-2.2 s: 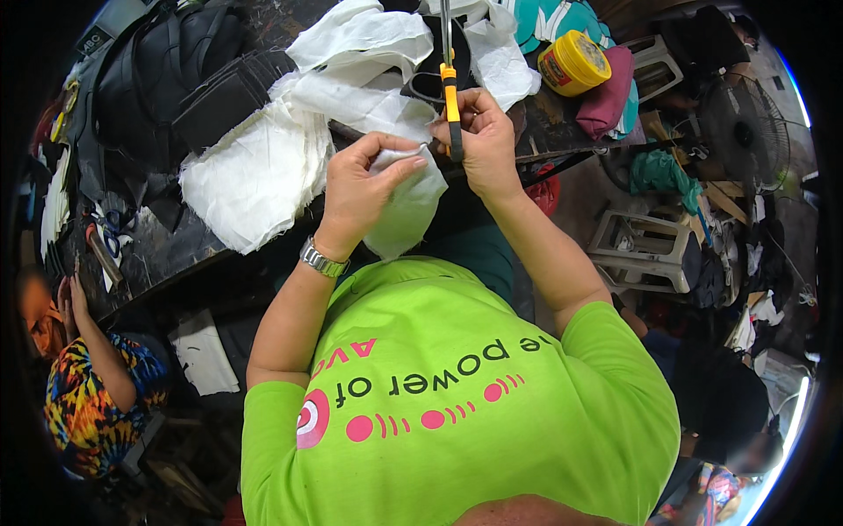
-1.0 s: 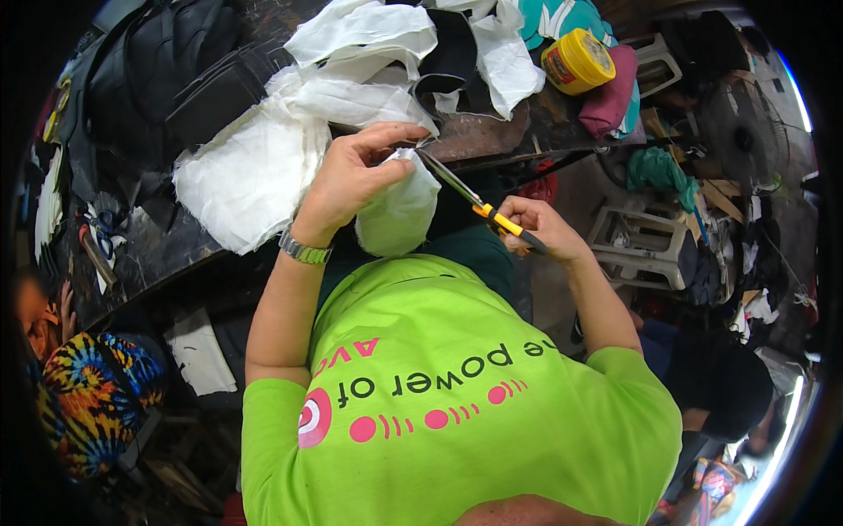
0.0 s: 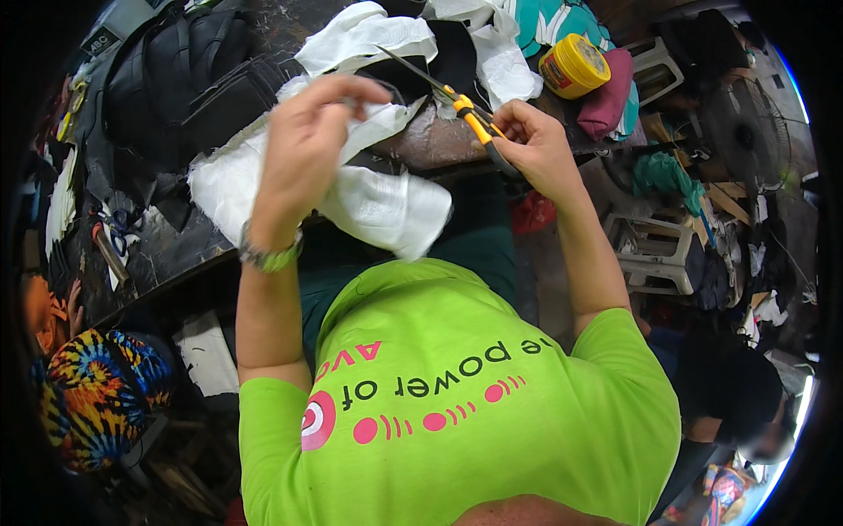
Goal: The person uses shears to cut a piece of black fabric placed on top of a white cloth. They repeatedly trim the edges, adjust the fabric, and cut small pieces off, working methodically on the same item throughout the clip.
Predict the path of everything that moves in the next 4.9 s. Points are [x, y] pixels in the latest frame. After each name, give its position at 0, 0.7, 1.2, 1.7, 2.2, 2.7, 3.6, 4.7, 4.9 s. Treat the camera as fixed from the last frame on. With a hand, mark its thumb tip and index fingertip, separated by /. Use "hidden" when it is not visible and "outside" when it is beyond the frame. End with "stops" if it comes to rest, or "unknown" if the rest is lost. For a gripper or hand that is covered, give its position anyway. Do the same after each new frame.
yellow and black shears: [461, 105] [487, 136] [507, 112] [495, 146] [482, 157] [479, 182] [483, 202] [507, 137] [497, 135]
white cloth with black fabric panel: [385, 210] [355, 267] [391, 209] [395, 213] [398, 232] [396, 238] [396, 245] [386, 220] [377, 200]
white cloth with black fabric panel: [375, 121] [375, 121] [410, 88] [389, 92] [414, 149] [417, 184] [415, 202] [421, 166] [408, 156]
left hand: [346, 117]/[376, 107] [442, 203]/[442, 186] [428, 134]/[422, 118] [441, 135]/[426, 117] [431, 148]/[423, 140] [423, 148]/[411, 132] [430, 163]/[434, 122] [435, 118]/[416, 84] [416, 94]/[403, 85]
right hand: [487, 143]/[493, 132] [509, 166]/[520, 161] [504, 141]/[523, 147] [502, 178]/[523, 175] [494, 194]/[515, 187] [496, 219]/[508, 208] [503, 232]/[506, 226] [512, 161]/[513, 169] [506, 158]/[504, 165]

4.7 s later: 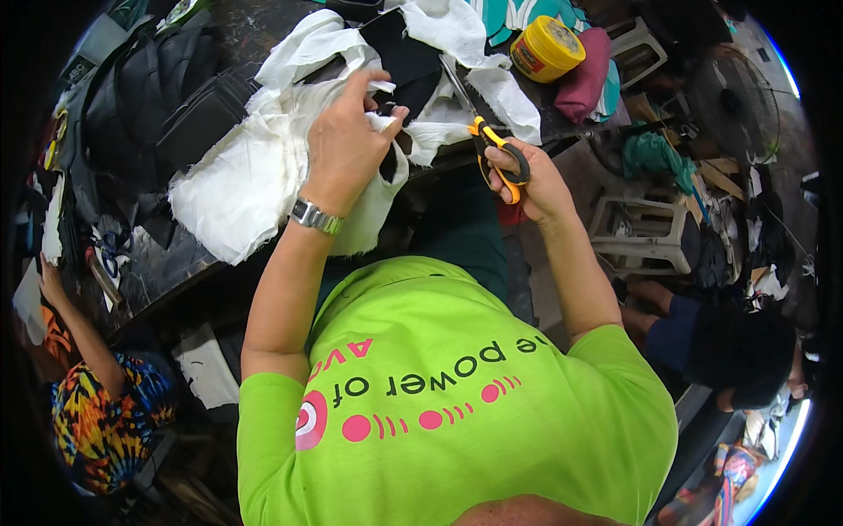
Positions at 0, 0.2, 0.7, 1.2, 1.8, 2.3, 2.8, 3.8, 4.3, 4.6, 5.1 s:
yellow and black shears: [479, 126] [469, 125] [446, 168] [446, 160] [469, 115] [424, 92] [451, 176] [435, 149] [429, 74] [429, 73] [400, 72]
white cloth with black fabric panel: [362, 221] [354, 201] [325, 285] [337, 224] [336, 238] [343, 238] [329, 243] [329, 246] [324, 305] [312, 314] [302, 317]
white cloth with black fabric panel: [391, 164] [380, 155] [353, 255] [368, 170] [367, 197] [376, 204] [357, 218] [359, 220] [355, 290] [336, 294] [324, 295]
white cloth with black fabric panel: [327, 53] [326, 55] [325, 89] [320, 72] [338, 86] [346, 96] [373, 163] [382, 179] [401, 246] [372, 251] [355, 251]
left hand: [403, 114]/[383, 82] [384, 91]/[371, 84] [385, 206]/[384, 176] [383, 110]/[358, 93] [377, 126]/[376, 105] [388, 127]/[389, 112] [372, 133]/[371, 115] [374, 144]/[374, 108] [373, 203]/[385, 167] [336, 209]/[349, 176] [319, 216]/[331, 187]
right hand: [486, 151]/[489, 159] [480, 148]/[480, 156] [465, 201]/[481, 192] [471, 195]/[487, 181] [482, 150]/[491, 140] [429, 143]/[444, 124] [475, 209]/[478, 195] [456, 183]/[466, 175] [450, 100]/[466, 94] [452, 90]/[466, 76] [391, 144]/[391, 110]

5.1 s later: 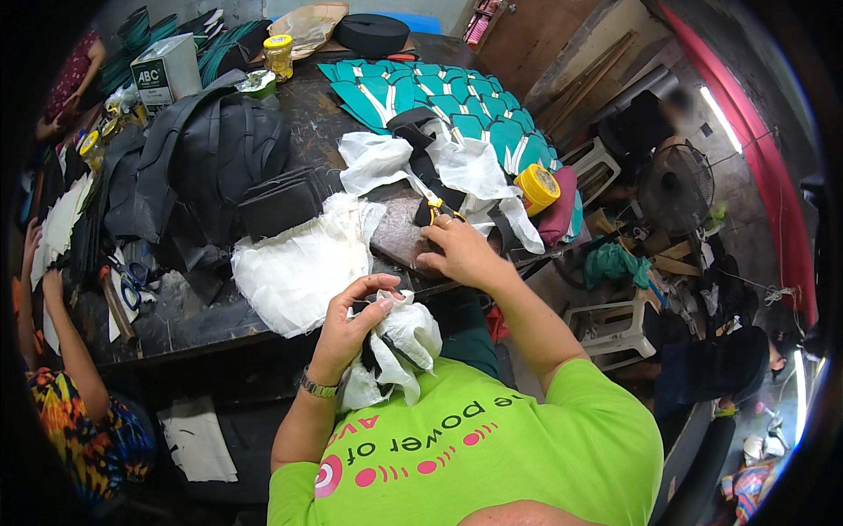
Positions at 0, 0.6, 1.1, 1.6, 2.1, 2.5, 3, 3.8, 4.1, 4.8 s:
white cloth with black fabric panel: [361, 384] [357, 388] [341, 388] [328, 406] [304, 415] [322, 414] [305, 415] [249, 408] [252, 352] [251, 367]
white cloth with black fabric panel: [393, 362] [388, 364] [369, 368] [365, 383] [345, 387] [366, 379] [330, 374] [272, 373] [262, 312] [251, 319]
white cloth with black fabric panel: [416, 331] [407, 334] [373, 330] [381, 324] [365, 293] [356, 279] [328, 310] [299, 292] [309, 264] [303, 270]
left hand: [389, 303]/[396, 284] [386, 307]/[391, 290] [354, 305]/[360, 283] [349, 328]/[353, 306] [318, 347]/[315, 339] [337, 325]/[337, 302] [312, 341]/[304, 327] [252, 340]/[237, 335] [246, 250]/[238, 249] [214, 259]/[216, 257]
right hand: [425, 260]/[426, 234] [484, 41]/outside [368, 327]/[341, 296] [364, 286]/[352, 283] [374, 253]/[363, 239] [367, 268]/[354, 255] [347, 305]/[334, 287] [355, 258]/[348, 244] [333, 219]/[337, 217] [298, 287]/[279, 247]

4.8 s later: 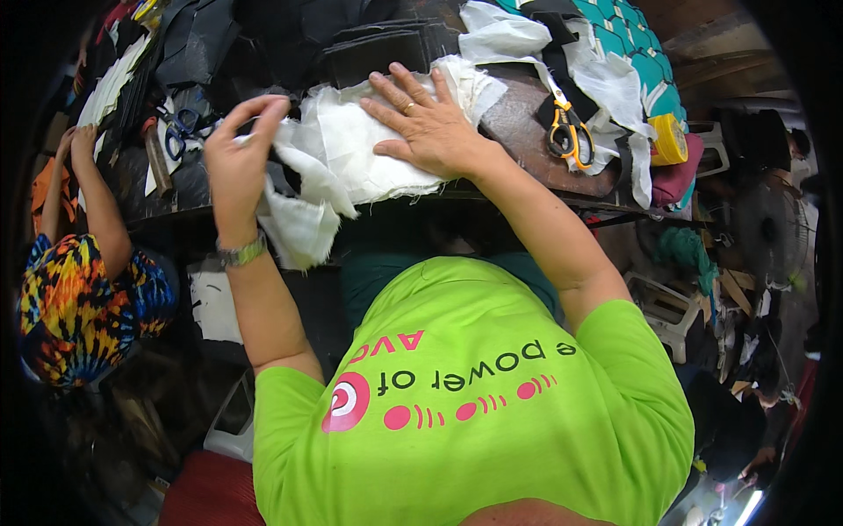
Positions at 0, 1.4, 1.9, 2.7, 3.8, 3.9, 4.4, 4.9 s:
white cloth with black fabric panel: [296, 234] [357, 279] [354, 331] [331, 308] [324, 214] [327, 213] [315, 233] [366, 228]
white cloth with black fabric panel: [310, 178] [393, 219] [361, 228] [409, 219] [388, 120] [393, 120] [377, 135] [422, 111]
white cloth with black fabric panel: [389, 131] [389, 107] [389, 107] [389, 107] hidden hidden hidden hidden
left hand: [279, 102]/[282, 101] [350, 185]/[318, 157] [338, 227]/[362, 182] [356, 215]/[376, 178] [321, 95]/[317, 94] [326, 96]/[318, 95] [277, 109]/[289, 103] [293, 102]/[353, 79]
right hand: [376, 150]/[365, 101] [431, 193]/[423, 195] [425, 266]/[401, 226] [426, 205]/[411, 175] [423, 76]/[422, 55] [441, 66]/[440, 46] [369, 149]/[360, 97] [395, 206]/[386, 172]

